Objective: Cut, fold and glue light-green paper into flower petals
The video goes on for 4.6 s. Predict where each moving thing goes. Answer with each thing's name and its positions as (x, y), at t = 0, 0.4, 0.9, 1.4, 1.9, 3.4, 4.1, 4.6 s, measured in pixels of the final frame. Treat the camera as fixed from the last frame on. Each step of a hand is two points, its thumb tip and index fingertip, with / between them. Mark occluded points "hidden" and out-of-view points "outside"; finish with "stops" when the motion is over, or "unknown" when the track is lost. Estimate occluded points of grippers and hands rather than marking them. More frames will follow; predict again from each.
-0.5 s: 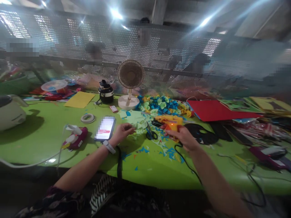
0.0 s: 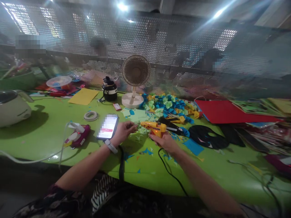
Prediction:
yellow hot glue gun: (156, 128) (156, 128) (157, 128) (157, 129) (156, 129) (199, 132) (202, 137) (202, 137)
left hand: (139, 126)/(136, 128) (138, 126)/(136, 128) (139, 126)/(137, 128) (139, 127)/(137, 128) (139, 127)/(136, 128) (136, 123)/(134, 125) stops
right hand: (149, 135)/(150, 134) (149, 134)/(149, 132) (150, 133)/(148, 130) (150, 134)/(148, 129) (150, 134)/(147, 130) (195, 133)/(200, 130) (178, 135)/(176, 135) (144, 139)/(142, 140)

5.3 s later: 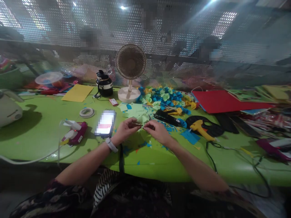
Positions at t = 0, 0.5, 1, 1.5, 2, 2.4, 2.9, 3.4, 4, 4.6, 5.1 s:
left hand: (141, 128)/(138, 123) (142, 129)/(138, 124) (140, 126)/(136, 121) (140, 127)/(137, 123) (140, 125)/(138, 125) (141, 128)/(141, 127) (140, 128)/(142, 127) (140, 128)/(142, 127) (140, 128)/(141, 128) stops
right hand: (145, 128)/(144, 129) (145, 128)/(144, 129) (144, 127)/(144, 126) (144, 127)/(144, 128) (145, 126)/(145, 128) (146, 125)/(146, 127) (146, 125)/(147, 127) (146, 125)/(146, 127) (146, 124)/(147, 124) (149, 125)/(150, 117) (148, 126)/(149, 117)

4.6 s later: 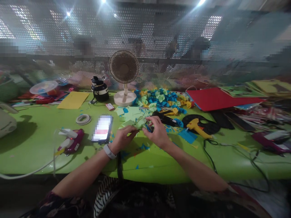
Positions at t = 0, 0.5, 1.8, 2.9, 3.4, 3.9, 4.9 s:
folded light-green paper petal piece: (140, 125) (140, 125) (135, 124) (135, 125) (146, 115) (150, 104) hidden
left hand: (137, 132)/(138, 132) (136, 130)/(136, 130) (129, 123)/(127, 119) (130, 123)/(128, 117) (129, 122)/(128, 117) (129, 122)/(128, 118) (119, 114)/(116, 110)
right hand: (145, 128)/(146, 119) (144, 129)/(144, 120) (142, 129)/(139, 125) (141, 129)/(139, 125) (146, 118)/(146, 116) (149, 102)/(151, 103) (134, 114)/(134, 114)

